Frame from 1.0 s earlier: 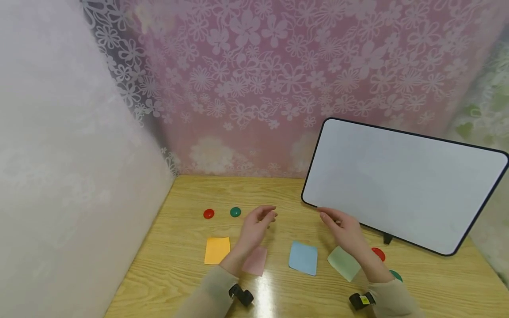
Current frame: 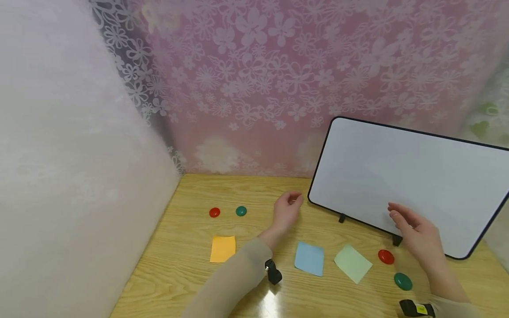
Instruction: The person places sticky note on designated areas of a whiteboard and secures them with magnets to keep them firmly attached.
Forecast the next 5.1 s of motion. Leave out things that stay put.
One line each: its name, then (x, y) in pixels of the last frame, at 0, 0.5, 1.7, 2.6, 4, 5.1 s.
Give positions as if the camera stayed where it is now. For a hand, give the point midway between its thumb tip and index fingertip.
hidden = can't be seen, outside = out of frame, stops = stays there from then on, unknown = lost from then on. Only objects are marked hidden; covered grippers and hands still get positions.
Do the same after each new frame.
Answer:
black-framed whiteboard: (406, 185) (406, 185) (405, 184) (405, 185) (375, 181) (335, 177)
left hand: (307, 195) (310, 189) (316, 179) (316, 182) (295, 191) (266, 196)
right hand: (394, 209) (423, 207) outside (500, 221) (451, 208) (409, 196)

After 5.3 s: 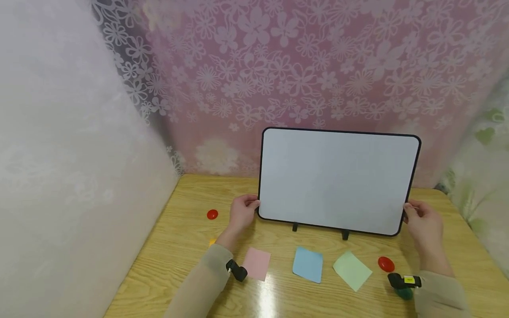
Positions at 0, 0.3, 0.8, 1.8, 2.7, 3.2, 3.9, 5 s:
left hand: (265, 200) (265, 200) (265, 201) (258, 203) (253, 226) (247, 233) (230, 235) (222, 240)
right hand: (410, 203) (410, 203) (411, 203) (409, 203) (410, 222) (405, 231) (391, 248) (389, 263)

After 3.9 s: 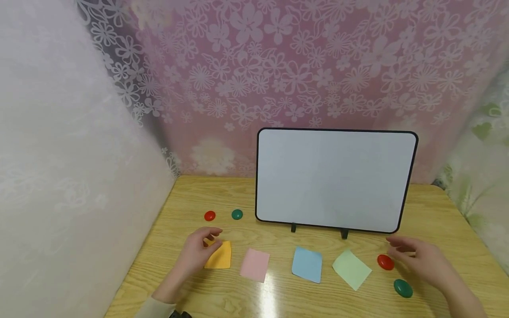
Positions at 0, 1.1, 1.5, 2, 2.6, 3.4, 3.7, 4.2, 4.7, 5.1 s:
left hand: (228, 237) (220, 242) (218, 243) (217, 243) (215, 244) (215, 244) (215, 243) (214, 242) (213, 241) (214, 235)
right hand: (390, 245) (388, 261) stops

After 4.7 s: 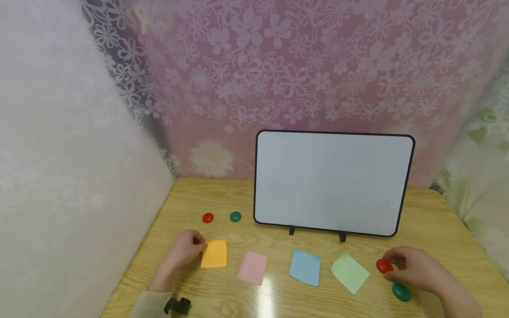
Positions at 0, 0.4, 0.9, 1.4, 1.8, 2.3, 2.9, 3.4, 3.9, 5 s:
orange sticky note: (214, 254) (215, 247) (219, 239) (222, 235) (227, 230) (236, 226) (252, 221) (266, 220) (275, 218) (279, 209)
red round magnet: (384, 266) (385, 262) (380, 254) (377, 250) (374, 247) (366, 239) (354, 233) (343, 228) (329, 220) (306, 202)
left hand: (211, 243) (212, 237) (217, 229) (218, 226) (223, 222) (232, 218) (248, 213) (262, 211) (271, 209) (276, 199)
right hand: (386, 266) (387, 262) (382, 256) (378, 253) (376, 249) (368, 241) (357, 234) (347, 230) (334, 222) (312, 205)

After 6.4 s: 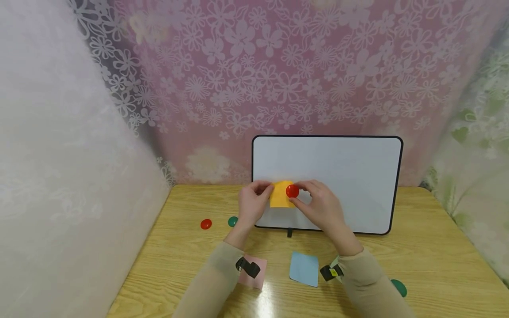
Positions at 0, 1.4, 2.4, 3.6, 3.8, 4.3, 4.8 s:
orange sticky note: (282, 195) (278, 182) (278, 173) (278, 169) stops
red round magnet: (292, 191) (281, 173) (281, 164) (279, 159) stops
left hand: (279, 185) (276, 172) (276, 163) (275, 159) (276, 159) (272, 162) (272, 176)
right hand: (298, 193) (287, 174) (287, 165) (286, 159) (286, 159) (287, 163) (290, 173)

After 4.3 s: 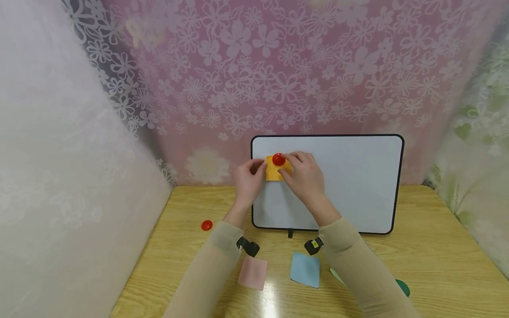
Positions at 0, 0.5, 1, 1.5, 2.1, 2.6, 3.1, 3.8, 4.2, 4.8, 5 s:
left hand: (271, 162) (271, 176) (271, 195) (272, 208) (270, 227) (264, 236) (262, 244) (255, 249) (253, 251) (251, 253) (252, 255)
right hand: (286, 164) (289, 174) (295, 185) (302, 197) (315, 211) (325, 221) (337, 227) (357, 241) (376, 259) (397, 276) (401, 279)

